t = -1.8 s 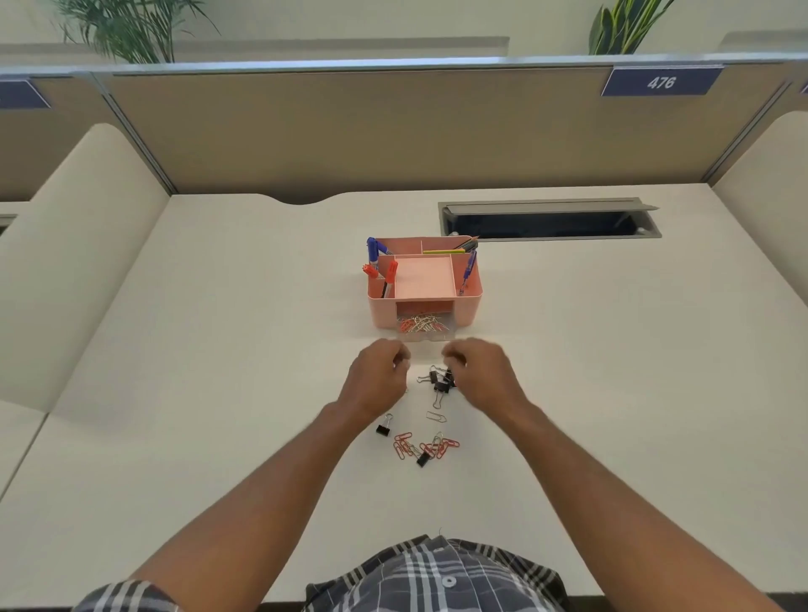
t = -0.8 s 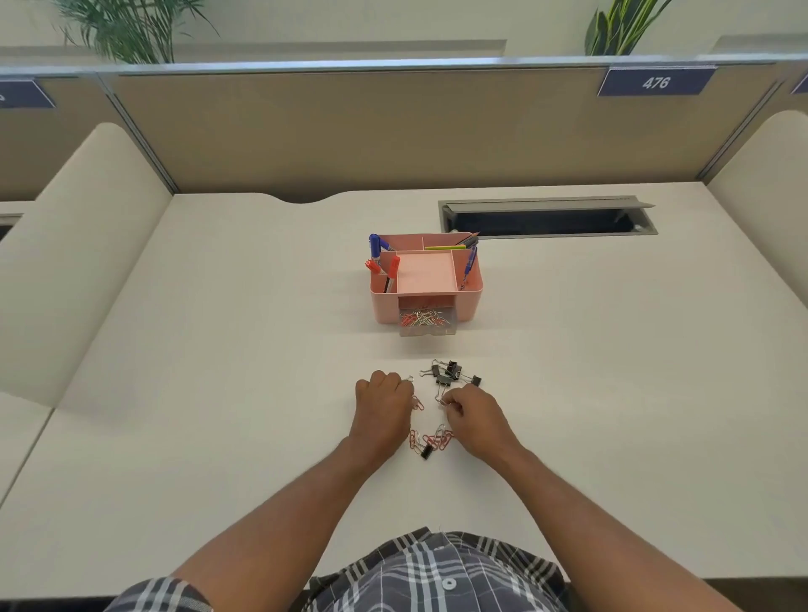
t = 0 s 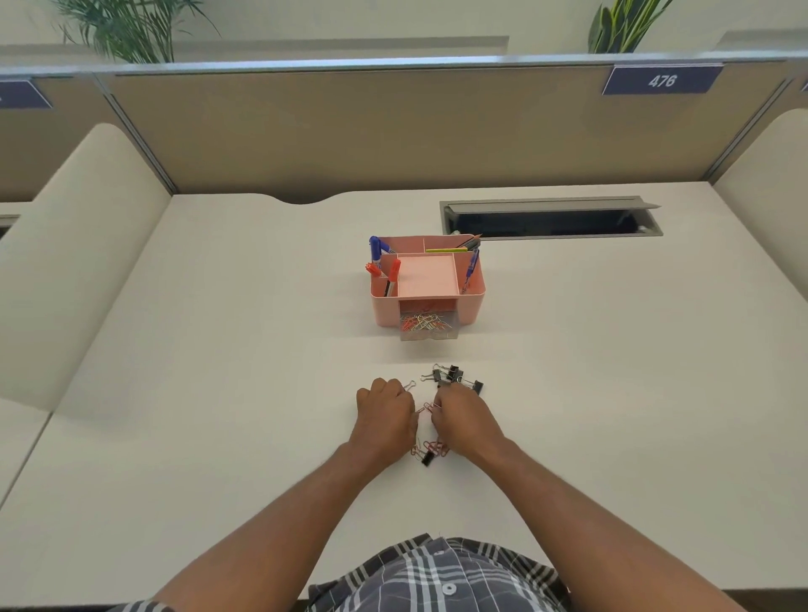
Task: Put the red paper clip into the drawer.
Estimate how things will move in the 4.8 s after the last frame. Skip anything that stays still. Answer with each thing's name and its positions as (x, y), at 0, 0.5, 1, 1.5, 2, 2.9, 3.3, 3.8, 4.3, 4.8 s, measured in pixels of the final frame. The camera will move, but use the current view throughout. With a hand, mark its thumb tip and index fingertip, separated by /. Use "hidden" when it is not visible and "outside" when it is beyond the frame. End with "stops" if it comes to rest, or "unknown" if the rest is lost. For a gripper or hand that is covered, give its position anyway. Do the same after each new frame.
small black binder clip: (428, 458) (428, 458) (428, 458) (419, 431) (411, 404) stops
bunch of red paper clips: (423, 410) (420, 319) hidden hidden hidden hidden hidden hidden hidden hidden
bunch of red paper clips: (437, 448) (437, 448) (437, 448) (442, 419) (454, 407) (454, 362) (434, 306) hidden hidden hidden
red paper clips: hidden (412, 447) (412, 447) (412, 447) (412, 447) (412, 447) (412, 447) (412, 447) (421, 434) (429, 422)
left hand: (412, 411)/(406, 412) (409, 317)/(411, 328) (421, 440)/(430, 422) (406, 427)/(415, 423) (404, 405)/(409, 394) (422, 371)/(421, 379) (414, 314)/(423, 312) (401, 446)/(416, 430) (397, 444)/(414, 441) (410, 425)/(427, 411)
right hand: (445, 405)/(444, 412) (441, 309)/(438, 319) (449, 429)/(442, 413) (448, 419)/(448, 425) (456, 403)/(450, 402) (458, 357)/(451, 356) (443, 303)/(431, 304) (454, 415)/(445, 410) (450, 420)/(450, 425) (457, 415)/(457, 421)

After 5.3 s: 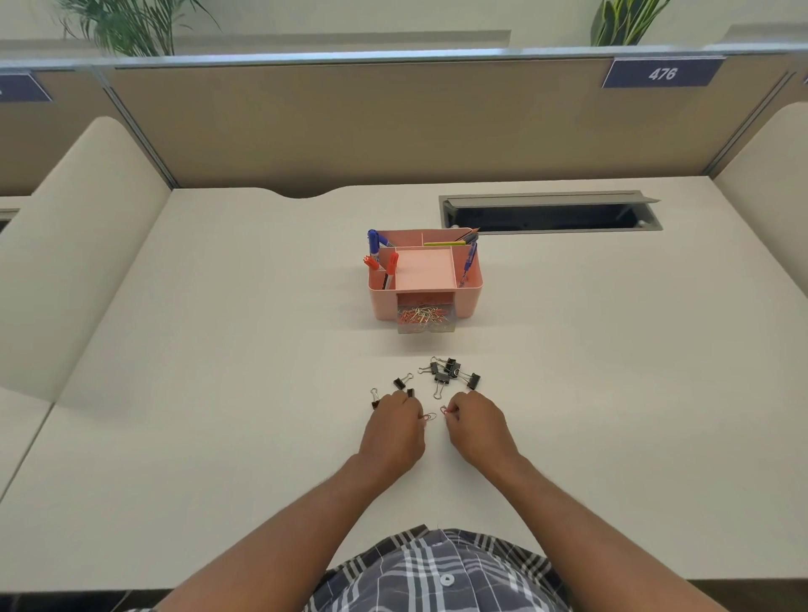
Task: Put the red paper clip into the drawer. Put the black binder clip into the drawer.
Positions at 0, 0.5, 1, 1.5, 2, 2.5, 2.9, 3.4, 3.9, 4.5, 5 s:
clear paper clip drawer: (425, 318) (425, 318) (425, 318) (425, 318) (425, 318) (425, 318) (425, 318) (425, 318) (425, 318) (425, 317) (424, 300)
small black binder clip: (375, 403) (375, 403) (375, 403) (375, 403) (375, 403) (380, 402) hidden hidden hidden (396, 409) (396, 409)
black binder clip: (472, 381) (472, 381) (472, 381) (472, 381) (472, 381) (472, 381) (470, 385) (467, 390) (464, 395) (457, 399) (457, 399)
red paper clips: (428, 416) (426, 418) (420, 409) (413, 344) hidden hidden hidden hidden hidden hidden hidden
red paper clip: (444, 410) (441, 411) (441, 411) (440, 340) hidden hidden hidden hidden hidden hidden hidden
red paper clip: (436, 414) (436, 414) (436, 414) (436, 414) (436, 414) (421, 417) (437, 316) hidden hidden hidden hidden
left hand: (420, 414)/(418, 414) (416, 418)/(419, 423) (411, 411)/(416, 413) (407, 344)/(409, 352) (391, 326)/(401, 330) (380, 405)/(384, 389) (395, 403)/(398, 391) (401, 405)/(411, 398) (398, 405)/(401, 388) (407, 329)/(362, 288) (403, 300)/(377, 279)
right hand: (451, 407)/(451, 412) (456, 418)/(450, 418) (452, 413)/(443, 410) (446, 338)/(438, 338) (438, 355)/(435, 363) (428, 418)/(430, 420) (448, 330)/(436, 327) (469, 383)/(451, 370) (463, 396)/(455, 389) (445, 325)/(470, 288) (446, 295)/(472, 280)

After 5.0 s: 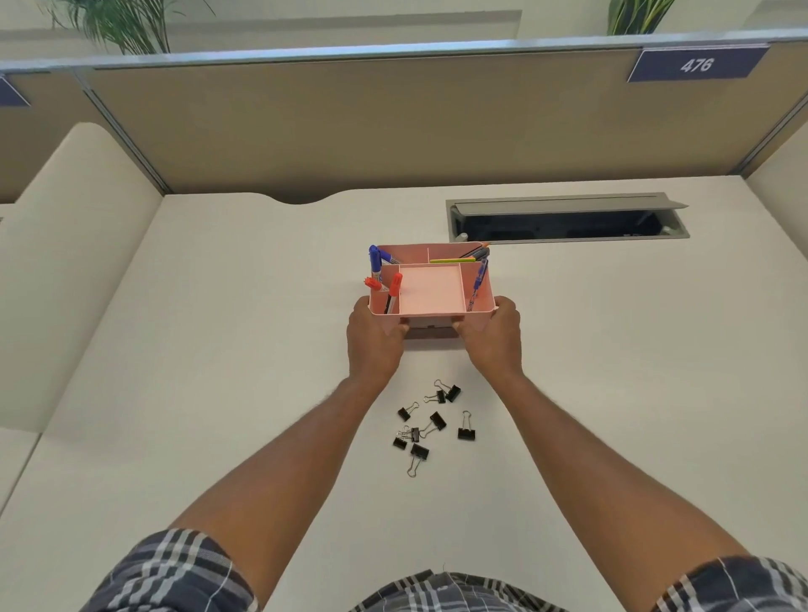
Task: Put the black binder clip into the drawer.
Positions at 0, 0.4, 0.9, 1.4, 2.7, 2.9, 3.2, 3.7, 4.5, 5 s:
clear binder clip drawer: (431, 334) (431, 334) (430, 351) (432, 361) stops
small black binder clip: (404, 413) (404, 413) (404, 413) (404, 413) (404, 413) (404, 413) (406, 413) (406, 395) (419, 359) (419, 359)
black binder clip: (437, 420) (437, 420) (437, 420) (437, 420) (437, 420) (437, 420) (439, 420) (441, 411) (441, 358) (441, 358)
black binder clip: (453, 392) (453, 392) (453, 392) (454, 392) (444, 357) (443, 357) (443, 357) (443, 357) hidden hidden
small black binder clip: (439, 396) (439, 396) (439, 396) (439, 396) (421, 356) hidden hidden hidden hidden hidden
left hand: (408, 324)/(380, 300) (388, 366)/(373, 346) (398, 401)/(401, 386) (427, 405)/(423, 387) (410, 345)/(415, 347) (383, 368)/(391, 361) (412, 412)/(407, 401) (410, 393)/(407, 387) (394, 379)/(409, 363) (401, 438)/(405, 423)
right hand: (455, 320)/(483, 302) (449, 362)/(446, 344) (455, 382)/(436, 356) (465, 392)/(462, 377) (454, 351)/(448, 346) (464, 366)/(454, 361) (439, 418)/(440, 405) (442, 410)/(441, 414) (478, 371)/(466, 367) (456, 432)/(457, 418)

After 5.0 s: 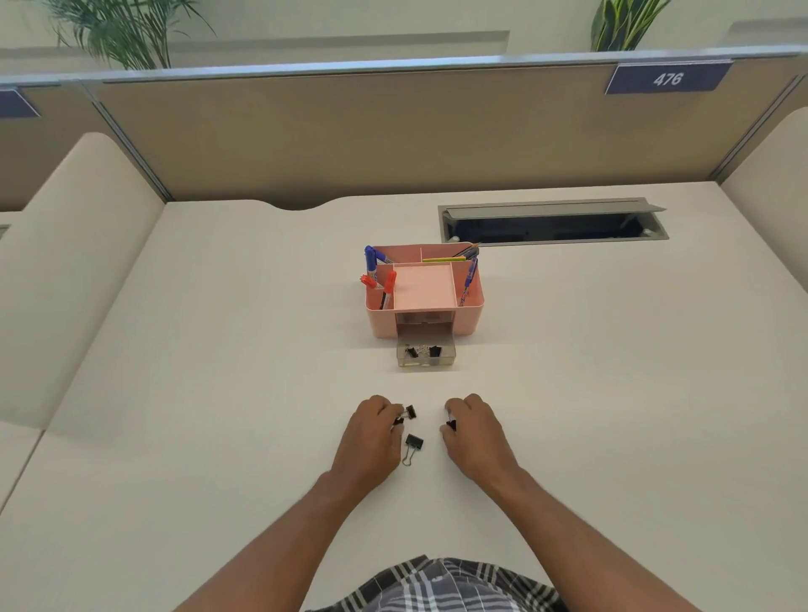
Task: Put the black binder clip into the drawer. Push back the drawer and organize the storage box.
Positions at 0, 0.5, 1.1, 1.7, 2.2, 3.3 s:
clear binder clip drawer: (425, 352) (425, 352) (425, 352) (425, 352) (425, 352) (424, 328)
small black binder clip: (398, 420) (392, 406) (409, 347) hidden hidden hidden
small black binder clip: (410, 411) (410, 411) (410, 411) (424, 406) (444, 339) hidden
black binder clip: (414, 443) (414, 443) (414, 443) (411, 429) (418, 346) hidden
black binder clip: (452, 424) (438, 401) (448, 347) (441, 343) hidden hidden
left hand: (396, 429)/(400, 415) (387, 417)/(395, 389) (404, 354)/(410, 330) (415, 437)/(412, 429) (412, 359)/(421, 334) (399, 333)/(387, 301)
right hand: (449, 422)/(450, 410) (433, 404)/(425, 379) (450, 344)/(439, 338) (435, 409)/(422, 401) (448, 345)/(441, 342) (447, 336)/(466, 304)

